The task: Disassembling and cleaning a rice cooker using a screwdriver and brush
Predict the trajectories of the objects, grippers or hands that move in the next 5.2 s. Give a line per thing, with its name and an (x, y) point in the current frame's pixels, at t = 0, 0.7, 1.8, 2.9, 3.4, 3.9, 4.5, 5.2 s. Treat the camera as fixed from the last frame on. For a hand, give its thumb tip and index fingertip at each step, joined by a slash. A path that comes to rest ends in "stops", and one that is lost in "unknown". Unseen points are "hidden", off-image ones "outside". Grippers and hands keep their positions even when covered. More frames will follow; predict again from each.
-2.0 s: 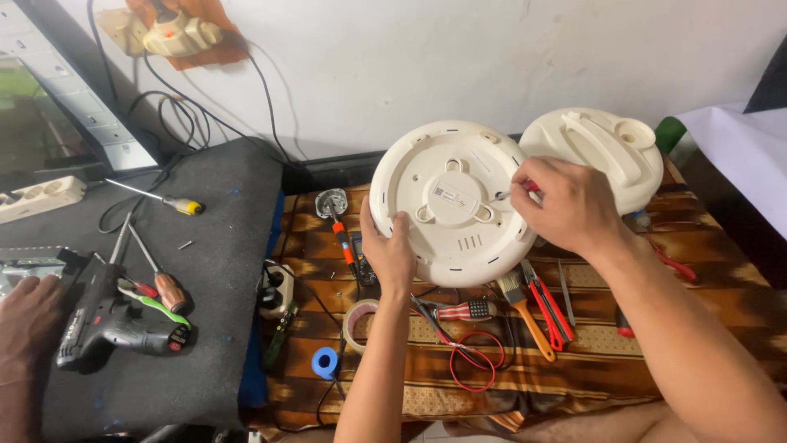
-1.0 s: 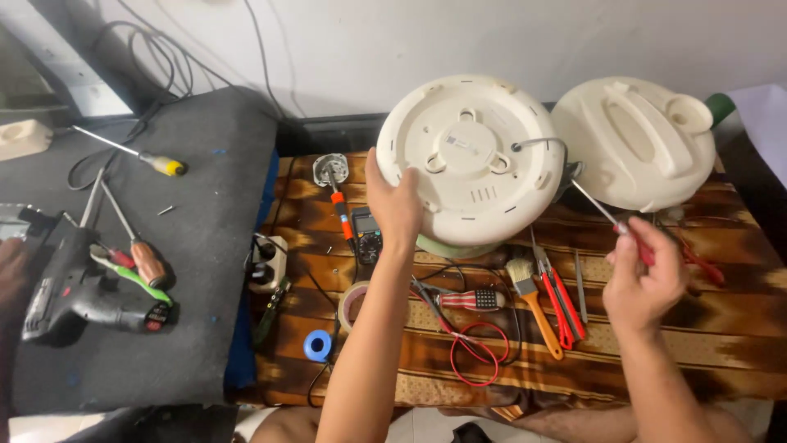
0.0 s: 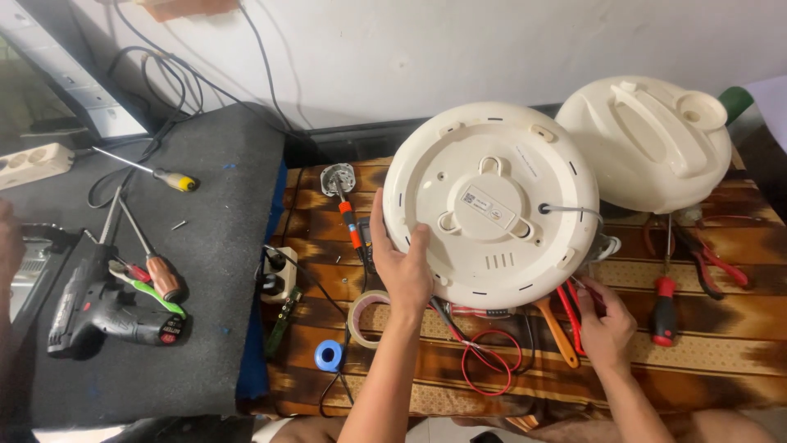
white and green rice cooker body: (489, 206) (488, 206) (470, 178) stops
small red-handled screwdriver: (585, 290) (585, 289) (579, 276) (575, 278) (573, 279) (575, 274) (625, 246) (431, 84)
left hand: (423, 234)/(383, 194) (420, 233)/(381, 194) (330, 243)/(327, 239) (419, 128)/(422, 125) (421, 131)/(426, 125) (416, 134)/(422, 128) (407, 128)/(410, 122) (407, 129)/(411, 122)
right hand: (583, 296)/(587, 280) (581, 297)/(587, 281) (588, 288)/(588, 274) (579, 290)/(581, 276) (579, 290)/(580, 276) (577, 283)/(576, 272) (625, 256)/(637, 245) (428, 61)/(436, 69)

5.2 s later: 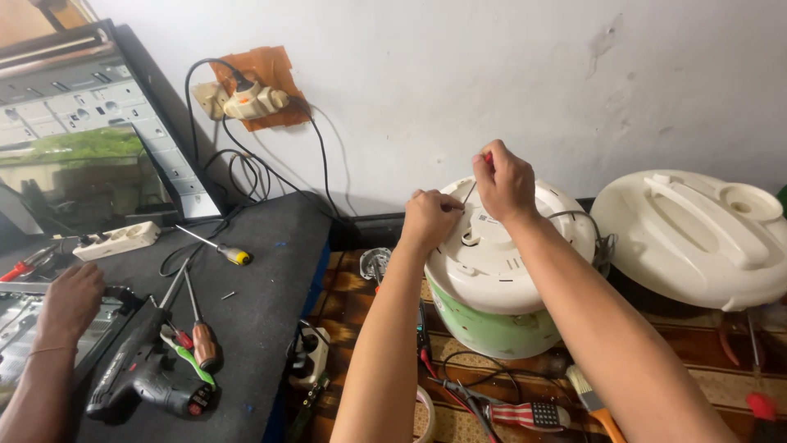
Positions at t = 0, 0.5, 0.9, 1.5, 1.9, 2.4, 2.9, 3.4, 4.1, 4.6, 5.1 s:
small red-handled screwdriver: (478, 176) (473, 178) (471, 180) (464, 170) stops
right hand: (476, 157)/(482, 164) (466, 160)/(473, 167) (464, 165)/(471, 170) (467, 157)/(453, 138) (460, 155)/(452, 146) (462, 153)/(453, 135) (453, 159)/(450, 143) (456, 159)/(447, 144) (452, 159)/(450, 143) (451, 161)/(449, 148) (459, 160)/(448, 141)

